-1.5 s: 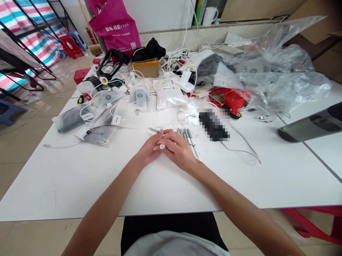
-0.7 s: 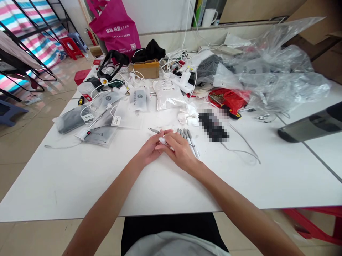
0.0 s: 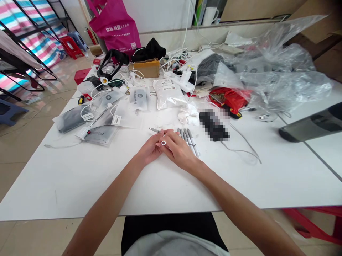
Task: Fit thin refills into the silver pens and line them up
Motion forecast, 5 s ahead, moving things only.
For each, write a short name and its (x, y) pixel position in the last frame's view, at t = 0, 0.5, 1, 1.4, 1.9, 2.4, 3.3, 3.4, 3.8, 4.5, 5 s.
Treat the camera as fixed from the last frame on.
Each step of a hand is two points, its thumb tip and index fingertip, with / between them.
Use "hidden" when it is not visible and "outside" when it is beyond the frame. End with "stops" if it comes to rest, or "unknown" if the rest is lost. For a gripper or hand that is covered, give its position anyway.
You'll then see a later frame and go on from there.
silver pen tip section with thin refill: (156, 130) (155, 130) (155, 130) (155, 130) (152, 129) (144, 127) (152, 129) stops
white pen barrel: (164, 142) (166, 146) (169, 147) (170, 148) (186, 126) (182, 123) (168, 141) (168, 141) (168, 144) (165, 146) (166, 146)
left hand: (166, 131)/(175, 133) (165, 130)/(174, 132) (163, 130)/(173, 131) (163, 130)/(173, 131) (160, 127)/(169, 128) (152, 123)/(160, 123) (160, 127)/(169, 128) stops
right hand: (161, 143)/(160, 146) (162, 145)/(160, 147) (163, 146)/(161, 147) (163, 146)/(161, 147) (178, 127)/(176, 126) (181, 120)/(181, 123) (167, 141)/(160, 141) (167, 141)/(160, 142) (165, 144)/(159, 145) (163, 146)/(158, 147) (163, 146)/(157, 147)

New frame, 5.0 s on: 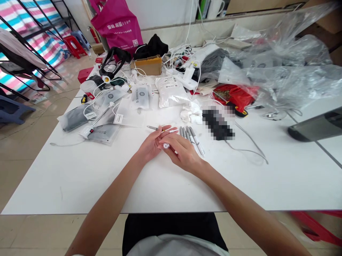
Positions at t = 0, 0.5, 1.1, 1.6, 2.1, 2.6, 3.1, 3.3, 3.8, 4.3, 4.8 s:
white pen barrel: (167, 146) (171, 146) (167, 146) (163, 147) (164, 145) (165, 144) (164, 145) (164, 145) (177, 129) (183, 125) (183, 125)
left hand: (162, 126)/(171, 127) (161, 126)/(171, 127) (162, 126)/(172, 128) (164, 126)/(174, 128) (165, 127)/(174, 128) (164, 127)/(173, 128) (164, 126)/(174, 128) (165, 127)/(174, 128) (158, 124)/(166, 124) stops
right hand: (164, 146)/(158, 146) (165, 146)/(162, 146) (164, 145)/(159, 147) (163, 145)/(157, 146) (164, 144)/(157, 144) (164, 144)/(158, 144) (164, 144)/(157, 144) (163, 143)/(157, 145) (174, 131)/(174, 127) (182, 124)/(181, 125) (183, 125)/(181, 126)

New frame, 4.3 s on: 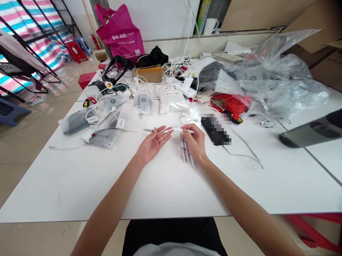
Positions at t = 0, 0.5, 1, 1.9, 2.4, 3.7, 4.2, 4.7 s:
silver pen tip section with thin refill: (150, 130) (150, 130) (151, 130) (148, 128) (148, 128) (153, 128) (154, 131) (159, 134)
white pen barrel: (184, 130) (184, 130) (184, 131) (173, 134) (173, 136) (166, 138) (171, 137) (181, 135)
left hand: (157, 127)/(165, 127) (158, 128)/(166, 129) (159, 129)/(167, 129) (156, 127)/(165, 127) (158, 127)/(166, 126) (160, 128)/(171, 127) (161, 129)/(165, 131) (163, 132)/(166, 132)
right hand: (183, 130)/(181, 130) (183, 130)/(182, 131) (183, 131)/(181, 132) (172, 135)/(169, 133) (170, 137)/(168, 134) (168, 139)/(166, 142) (169, 138)/(169, 137) (178, 137)/(180, 135)

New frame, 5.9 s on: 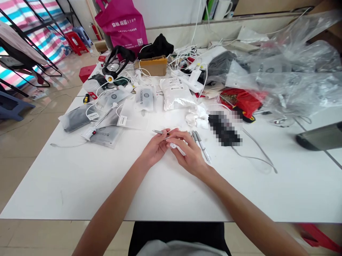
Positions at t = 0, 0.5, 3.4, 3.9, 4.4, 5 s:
white pen barrel: (177, 148) (174, 149) (174, 151) (172, 151) (170, 151) (168, 152)
left hand: (168, 130)/(172, 131) (170, 132)/(173, 131) (175, 137)/(177, 137) unknown

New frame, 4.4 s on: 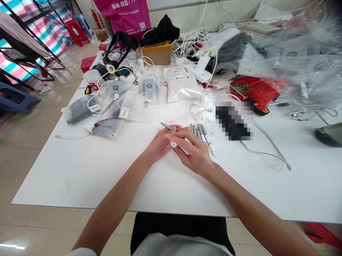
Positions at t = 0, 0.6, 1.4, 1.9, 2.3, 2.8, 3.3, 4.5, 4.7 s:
silver pen tip section with thin refill: hidden (168, 126) (168, 127) (168, 127) (163, 124) (159, 122) (157, 123) stops
white pen barrel: (173, 144) (171, 145) (172, 144) (172, 142) (192, 126) (190, 125) (190, 129) stops
right hand: (175, 145)/(165, 138) (174, 145)/(164, 138) (175, 144)/(165, 136) (175, 143)/(164, 136) (187, 129)/(185, 123) (186, 126)/(189, 121) (185, 127)/(185, 124) (183, 129)/(181, 127) (184, 129)/(182, 127)

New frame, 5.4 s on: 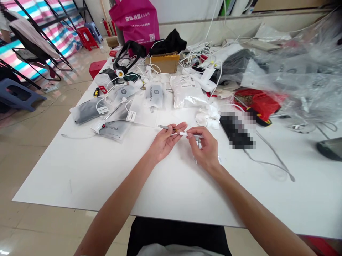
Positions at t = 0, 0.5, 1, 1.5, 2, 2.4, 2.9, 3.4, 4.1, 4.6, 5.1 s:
silver pen tip section with thin refill: (165, 127) (166, 127) (159, 125) (166, 126) (168, 126) (174, 131) (176, 128) stops
white pen barrel: (191, 135) (185, 138) (186, 136) (186, 136) (184, 132) (187, 137) (189, 136) (188, 136) (193, 138) (192, 138) (187, 135)
left hand: (174, 125)/(177, 126) (176, 125)/(179, 128) (168, 122)/(171, 125) (176, 125)/(181, 129) (181, 128)/(186, 126) (187, 134)/(193, 131) (185, 131)/(184, 131) stops
right hand: (189, 134)/(188, 134) (183, 139)/(178, 136) (185, 137)/(182, 134) (186, 136)/(181, 134) (186, 135)/(183, 133) (191, 141)/(186, 138) (191, 138)/(187, 137) (191, 138)/(188, 139) (190, 137)/(190, 139) (189, 138)/(189, 141) (191, 136)/(189, 144)

